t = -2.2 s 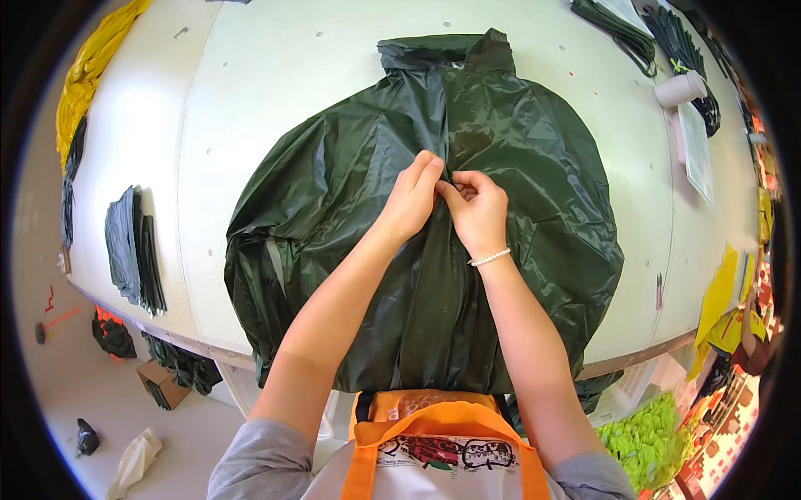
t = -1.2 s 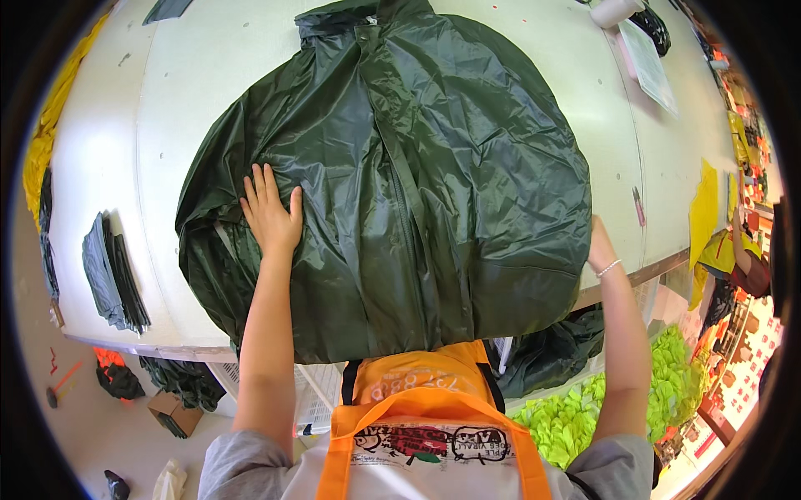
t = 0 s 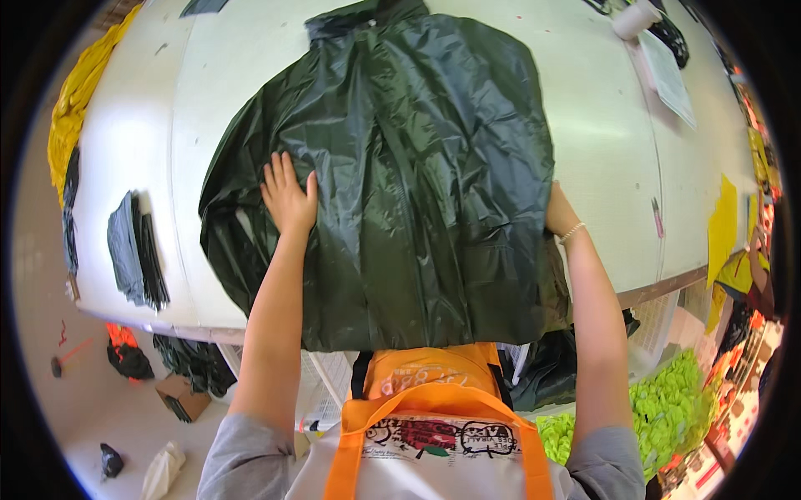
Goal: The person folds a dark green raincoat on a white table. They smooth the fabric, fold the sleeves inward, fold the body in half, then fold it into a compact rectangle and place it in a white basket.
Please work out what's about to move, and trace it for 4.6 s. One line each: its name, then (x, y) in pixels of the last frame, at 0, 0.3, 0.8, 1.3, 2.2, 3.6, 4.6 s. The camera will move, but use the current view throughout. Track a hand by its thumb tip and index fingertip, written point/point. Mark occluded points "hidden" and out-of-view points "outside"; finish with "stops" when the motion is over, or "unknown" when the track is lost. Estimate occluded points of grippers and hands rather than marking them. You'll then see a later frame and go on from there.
dark green raincoat: (403, 175) (396, 173) (416, 171) (406, 183) (403, 169) (401, 172) (416, 152)
left hand: (312, 174)/(283, 154) (311, 174)/(281, 154) (288, 171)/(274, 151) (250, 280)/(253, 278) (392, 218)/(372, 230) (316, 293)/(292, 268) (427, 201)/(421, 219)
right hand: (522, 193)/(514, 182) (528, 143)/(523, 141) (657, 104)/(669, 87) (594, 155)/(580, 151) (442, 224)/(450, 208) (540, 279)/(562, 254) (438, 218)/(437, 208)

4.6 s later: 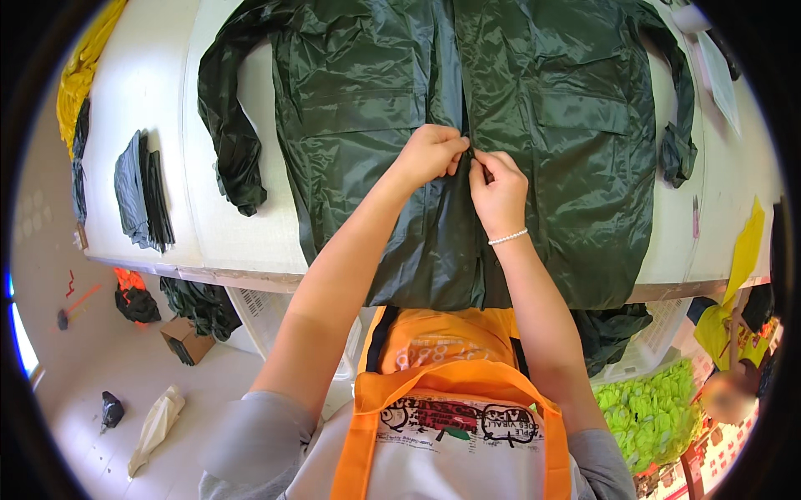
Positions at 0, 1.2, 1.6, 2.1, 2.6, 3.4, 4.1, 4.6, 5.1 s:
dark green raincoat: (457, 87) (478, 115) (473, 117) (468, 135) (498, 104) (501, 87) (457, 98) (444, 92) (437, 87)
small thread snips: (696, 217) (696, 217) (696, 217) (696, 217) (696, 217) (692, 193) (576, 154) (396, 170) (343, 155)
left hand: (464, 142)/(456, 160) (465, 251)/(444, 259) (469, 254)/(448, 264) (466, 252)/(458, 271) (473, 251)/(455, 259) (506, 215)/(495, 167) (410, 172)/(405, 153) (337, 135)/(328, 136) (323, 140)/(326, 144)
right hand: (475, 161)/(475, 151) (479, 272)/(483, 263) (482, 271)/(485, 268) (477, 272)/(477, 266) (465, 280)/(471, 278) (691, 201)/(697, 188) (563, 145)/(561, 135) (389, 171)/(388, 157) (338, 145)/(335, 157)

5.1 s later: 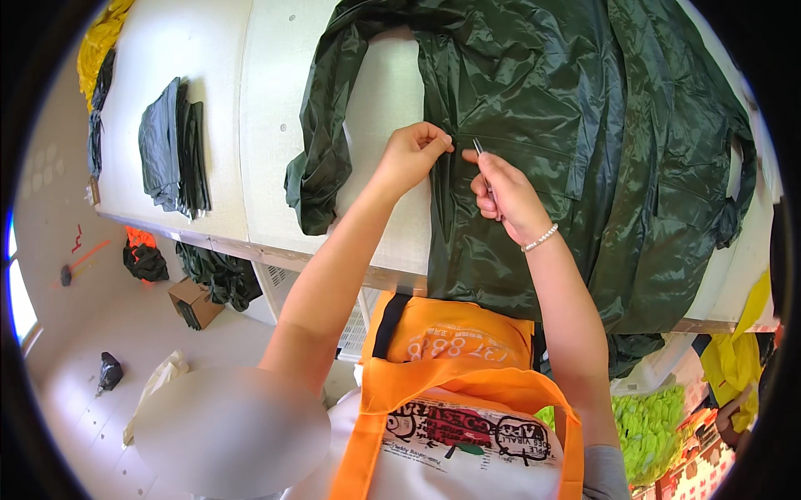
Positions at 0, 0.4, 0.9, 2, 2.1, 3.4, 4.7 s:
dark green raincoat: (595, 131) (581, 125) (580, 128) (584, 133) (584, 132) (584, 140) (583, 147)
small thread snips: (484, 169) (468, 158) (476, 152) (465, 160) (465, 160) (616, 174) (597, 183)
left hand: (448, 139)/(447, 143) (447, 145)/(447, 149) (424, 224)/(415, 230) (448, 143)/(447, 142) (448, 143)/(447, 142) (479, 108)/(456, 122) (579, 149)/(561, 141)
right hand: (482, 156)/(465, 164) (474, 145)/(457, 168) (487, 148)/(467, 163) (469, 147)/(456, 164) (468, 147)/(456, 164) (590, 169)/(594, 170) (586, 186)/(600, 181)

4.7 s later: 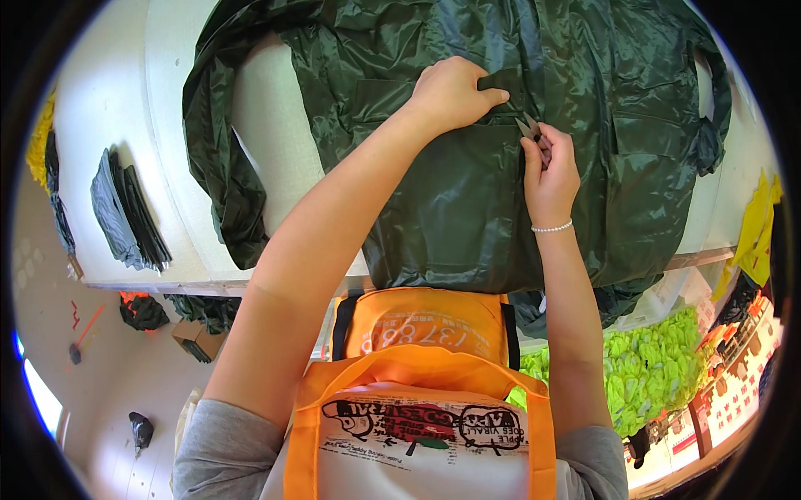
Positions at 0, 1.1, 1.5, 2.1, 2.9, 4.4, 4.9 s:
dark green raincoat: (513, 94) (504, 89) (499, 80) (478, 67) (505, 188) (354, 228) (306, 278)
small thread snips: (533, 132) (385, 136) (374, 126) (440, 145) (396, 245) (242, 271) (224, 310)
left hand: (504, 99)/(482, 94) (375, 93)/(362, 96) (377, 92)/(357, 100) (333, 132)/(304, 111) (215, 304)/(250, 231) (234, 285)/(237, 275) (190, 292)/(204, 281)
right hand: (523, 138)/(539, 128) (384, 147)/(394, 133) (377, 136)/(387, 126) (420, 154)/(430, 133) (350, 261)/(343, 257) (243, 291)/(251, 277) (232, 323)/(229, 305)

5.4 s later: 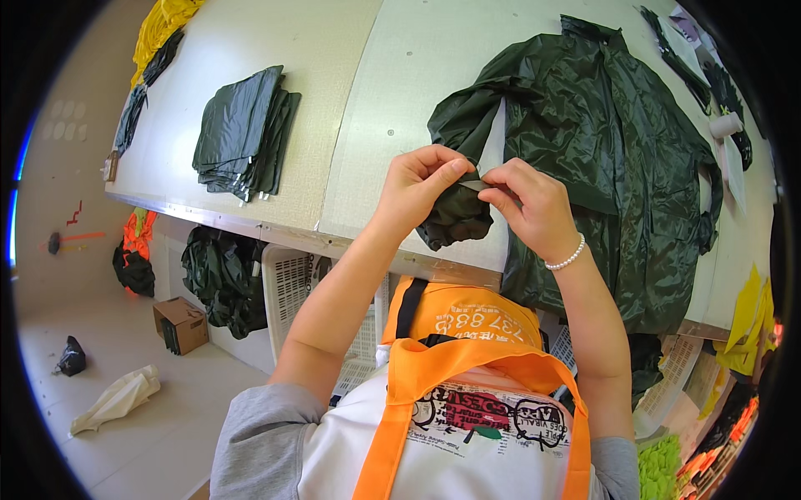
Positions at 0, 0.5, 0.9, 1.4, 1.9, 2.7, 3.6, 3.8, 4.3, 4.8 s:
dark green raincoat: (606, 160) (610, 161) (601, 160) (607, 166) (606, 166) (609, 171) (607, 178) (610, 175) (601, 174) (598, 177)
small thread snips: (482, 186) (521, 161) (522, 145) (509, 189) (533, 200) (567, 268) (518, 256) (510, 265) (460, 296) (511, 307)
left hand: (462, 162)/(465, 170) (402, 222)/(404, 223) (433, 236)/(409, 178) (440, 130)/(437, 124) (456, 148)/(449, 139) (463, 217)/(465, 200) (481, 245)/(478, 245) (457, 267)/(459, 269) (463, 224)/(447, 232) (393, 145)/(422, 155)
right hand: (482, 196)/(494, 180) (493, 176)/(497, 167) (500, 143)/(514, 164) (478, 206)/(504, 196) (497, 200)/(511, 203) (548, 249)/(562, 260) (513, 268)/(528, 251) (483, 285)/(508, 241) (473, 289)/(464, 276) (497, 294)/(501, 302)

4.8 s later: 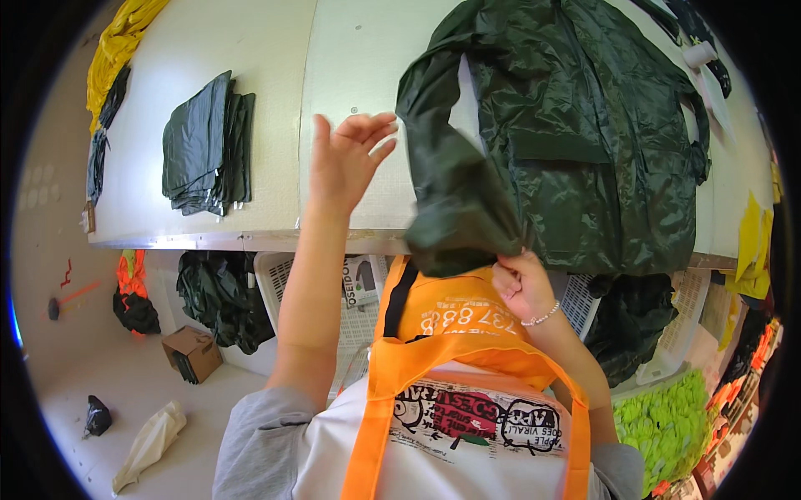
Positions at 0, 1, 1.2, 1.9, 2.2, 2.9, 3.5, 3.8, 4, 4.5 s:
dark green raincoat: (582, 115) (575, 130) (565, 123) (603, 135) (608, 141) (603, 126) (606, 127) (613, 136) (585, 140) (602, 136)
small thread snips: (516, 269) (537, 263) (534, 273) (627, 266) (633, 248) (626, 156) (648, 173) (658, 176) (650, 127) (649, 127)
left hand: (354, 122)/(388, 127) (443, 279)/(436, 262) (435, 310)/(436, 303) (507, 251)/(497, 198) (548, 239)/(543, 204) (615, 148)/(614, 145) (603, 208)/(598, 208) (605, 230)/(597, 239) (638, 189)/(636, 175) (665, 179)/(660, 171)
right hand: (498, 258)/(504, 265) (510, 278)/(508, 257) (507, 285)/(514, 255) (623, 264)/(628, 247) (634, 251)/(635, 233) (625, 162)/(631, 156) (648, 181)/(650, 163) (661, 170)/(661, 162) (652, 134)/(654, 140) (646, 134)/(649, 141)

